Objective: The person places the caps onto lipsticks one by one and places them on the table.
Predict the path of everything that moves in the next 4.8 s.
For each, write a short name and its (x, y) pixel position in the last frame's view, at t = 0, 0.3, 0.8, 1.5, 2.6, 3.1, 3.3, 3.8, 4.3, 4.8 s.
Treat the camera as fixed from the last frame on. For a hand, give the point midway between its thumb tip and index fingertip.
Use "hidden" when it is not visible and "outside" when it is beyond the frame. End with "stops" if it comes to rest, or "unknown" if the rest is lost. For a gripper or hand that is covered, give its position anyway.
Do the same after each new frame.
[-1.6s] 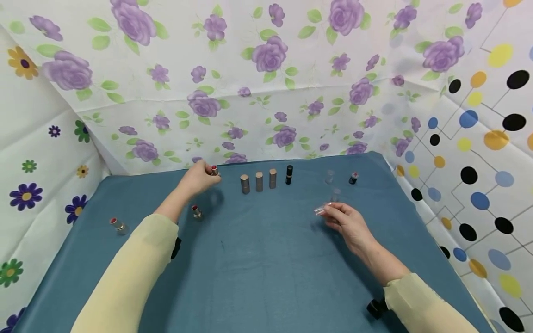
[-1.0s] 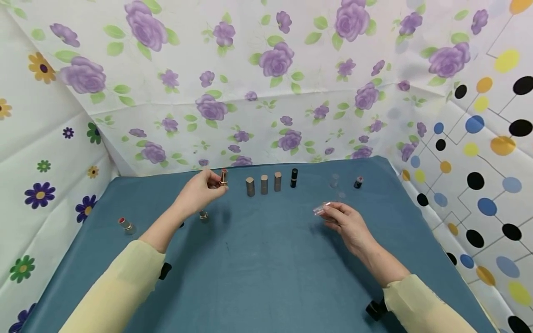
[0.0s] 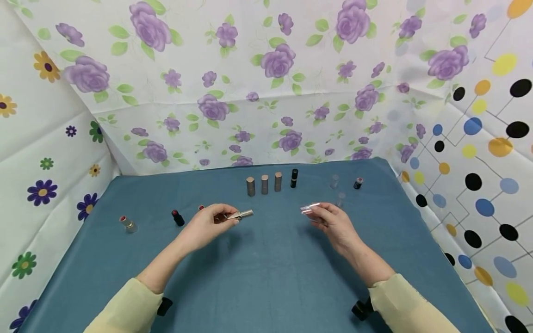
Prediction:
gold lipstick: (240, 216) (246, 219) (260, 221) (264, 220) (262, 223) (262, 225) (252, 218) (234, 186) stops
clear lipstick cap: (310, 209) (303, 211) (292, 215) (281, 219) (273, 223) (268, 220) (254, 212) (235, 176) (232, 177) (235, 180)
left hand: (237, 217) (243, 220) (257, 222) (259, 220) (262, 221) (261, 225) (253, 219) (234, 187) (232, 184) (234, 187)
right hand: (307, 205) (301, 207) (290, 210) (280, 214) (274, 218) (270, 214) (277, 210) (305, 200) (314, 205) (316, 210)

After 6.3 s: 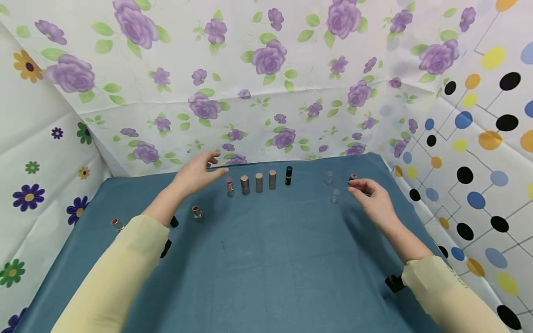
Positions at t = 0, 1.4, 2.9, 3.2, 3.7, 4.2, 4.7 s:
clear lipstick cap: (335, 195) (334, 197) (327, 197) (318, 205) stops
left hand: (223, 162) (262, 236) (254, 244) (251, 242) (245, 238) (199, 210) (112, 203)
right hand: (343, 185) (331, 188) (323, 193) (317, 200) (314, 205) stops

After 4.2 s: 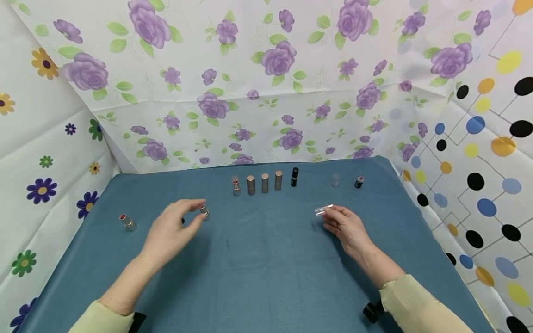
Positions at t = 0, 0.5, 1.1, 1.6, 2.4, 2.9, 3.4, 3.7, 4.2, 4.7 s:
gold lipstick: (127, 222) (127, 222) (128, 222) (128, 222) (129, 209) (169, 202) (212, 207) (232, 212) (253, 214) (266, 215)
clear lipstick cap: (324, 210) (325, 210) (324, 210) (324, 210) (324, 209) (323, 208) (321, 206) (318, 206) (309, 209) (295, 212)
left hand: (205, 208) (121, 199) (129, 222) (130, 222) (135, 212) (173, 206) (214, 210) (230, 210) (250, 214) (263, 216)
right hand: (322, 206) (322, 206) (322, 206) (322, 206) (321, 204) (321, 204) (319, 202) (315, 202) (306, 204) (294, 206)

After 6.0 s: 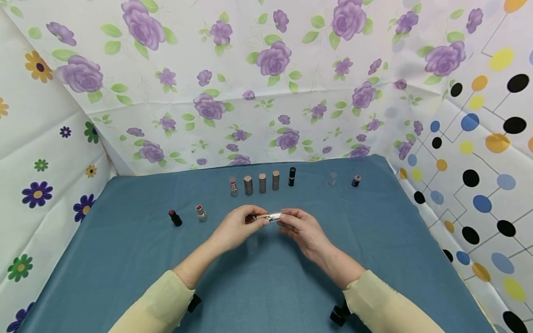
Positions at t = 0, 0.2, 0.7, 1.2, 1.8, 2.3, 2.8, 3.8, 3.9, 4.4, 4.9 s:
gold lipstick: (265, 217) (265, 218) (264, 220) (263, 223) (222, 192) (217, 183) (217, 187) (221, 191) stops
clear lipstick cap: (277, 216) (277, 217) (276, 218) (269, 219) (227, 184) (218, 175) (215, 180) (219, 184) stops
left hand: (265, 217) (266, 217) (265, 220) (264, 221) (222, 193) (217, 182) (216, 187) (220, 189) (219, 184) (209, 166) (224, 186)
right hand: (277, 212) (277, 213) (275, 215) (270, 214) (308, 200) (324, 200) (326, 203) (326, 205) (327, 204) (333, 198) (347, 188)

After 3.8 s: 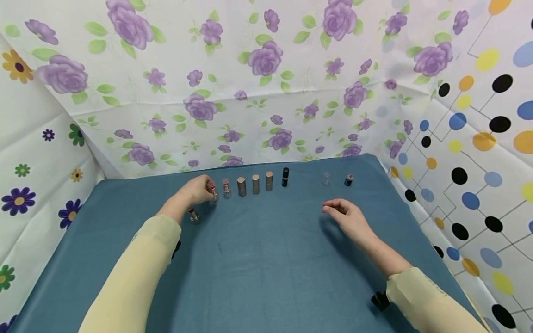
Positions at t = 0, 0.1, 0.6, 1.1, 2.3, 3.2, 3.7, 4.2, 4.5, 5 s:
black lipstick cap: (348, 180) (348, 180) (348, 180) (348, 180) (348, 180) (349, 181) (348, 180) (344, 181) (339, 182) (319, 196)
left hand: (213, 191) (212, 186) (201, 168) (216, 188) (269, 247) (272, 251) (271, 252) (269, 251) (265, 249) (248, 239)
right hand: (320, 205) (321, 204) (326, 198) (340, 188) (350, 177) (344, 179) (343, 178) (340, 177) (335, 178) (318, 192)

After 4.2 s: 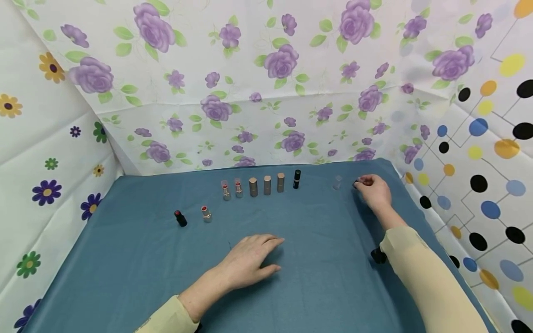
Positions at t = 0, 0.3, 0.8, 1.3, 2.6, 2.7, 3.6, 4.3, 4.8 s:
black lipstick cap: (357, 184) (352, 185) (332, 199) (324, 205) (323, 207) (322, 207) (322, 206) (312, 205) (298, 208)
black lipstick: (181, 218) (181, 218) (181, 218) (181, 218) (179, 218) (180, 218) (181, 201) (243, 213) (259, 216)
left hand: (280, 251) (275, 249) (260, 238) (226, 219) (180, 219) (180, 218) (182, 204) (241, 215) (255, 218)
right hand: (352, 180) (347, 181) (330, 195) (322, 202) (320, 205) (320, 205) (320, 204) (310, 203) (296, 206)

